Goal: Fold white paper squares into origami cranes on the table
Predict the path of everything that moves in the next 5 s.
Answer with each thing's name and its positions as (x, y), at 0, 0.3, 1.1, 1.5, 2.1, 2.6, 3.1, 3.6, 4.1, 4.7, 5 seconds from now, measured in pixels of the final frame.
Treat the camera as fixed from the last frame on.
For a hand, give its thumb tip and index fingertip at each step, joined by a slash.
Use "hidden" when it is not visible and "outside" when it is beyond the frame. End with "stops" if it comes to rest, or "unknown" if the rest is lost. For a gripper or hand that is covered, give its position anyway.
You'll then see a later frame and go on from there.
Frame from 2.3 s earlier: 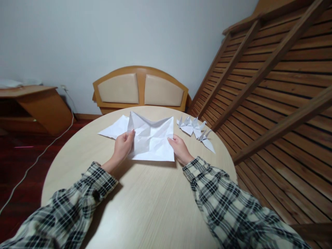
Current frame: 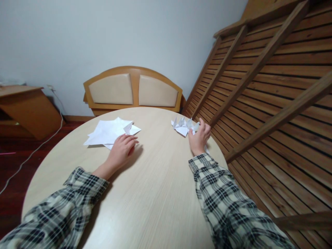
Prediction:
white origami crane: (206, 148) (200, 133) (151, 146) (151, 146) (149, 148) (145, 153) (147, 145) (150, 147) stops
left hand: (134, 146)/(139, 144) (152, 156)/(158, 154) (146, 147)/(143, 144) (147, 147)/(145, 146) (146, 148)/(147, 145) (144, 147)/(143, 146) (139, 141)/(136, 141) (140, 141)/(138, 142) (148, 150)/(145, 138) (144, 148)/(145, 150) (146, 151)/(149, 152)
right hand: (191, 130)/(198, 120) (197, 134)/(200, 132) (151, 153)/(147, 152) (149, 154)/(149, 154) (147, 156)/(146, 155) (147, 159)/(143, 156) (160, 145)/(158, 136) (158, 143)/(160, 145) (162, 142)/(159, 143) (161, 138)/(159, 142) (154, 146)/(157, 144)

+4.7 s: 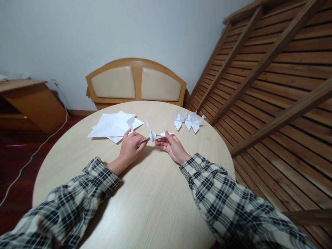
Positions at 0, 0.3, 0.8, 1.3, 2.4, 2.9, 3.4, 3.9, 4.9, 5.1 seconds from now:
white origami crane: (153, 136) (154, 137) (154, 140) (161, 136) (154, 137) (153, 138) (153, 139) (153, 138) (152, 141) (151, 142)
left hand: (147, 141)/(148, 143) (149, 144)/(151, 145) (148, 146)/(152, 145) (152, 147)/(147, 150) (151, 145)/(151, 143) (151, 143)/(151, 145) (151, 145)/(151, 147) (151, 144)/(149, 145) (150, 139)/(149, 146) (149, 140)/(147, 146)
right hand: (164, 131)/(162, 135) (157, 139)/(159, 137) (156, 142)/(157, 140) (162, 140)/(164, 141) (156, 143)/(159, 147) (155, 146)/(154, 146) (154, 148)/(155, 139) (154, 146)/(160, 138) (155, 148)/(153, 144) (153, 150)/(151, 149)

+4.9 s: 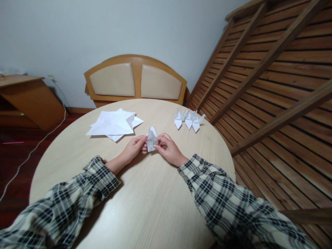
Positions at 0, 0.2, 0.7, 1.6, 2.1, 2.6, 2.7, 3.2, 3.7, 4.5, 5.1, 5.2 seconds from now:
white origami crane: (152, 140) (151, 140) (151, 147) (153, 144) stops
right hand: (155, 146)/(153, 143) (154, 148)/(151, 147) (152, 150)/(153, 147) (154, 146)/(156, 126) (154, 146)/(154, 136) (153, 145)/(153, 146) (154, 144)/(155, 147) (158, 140)/(158, 147) (154, 143)/(157, 147) (155, 141)/(155, 140) (155, 142)/(159, 144) (155, 141)/(159, 144)

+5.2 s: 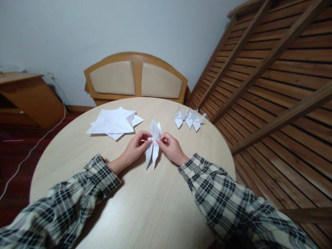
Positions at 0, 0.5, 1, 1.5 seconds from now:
right hand: (156, 140)/(160, 143) (158, 138)/(162, 141) (159, 137)/(164, 137) (160, 137)/(157, 134)

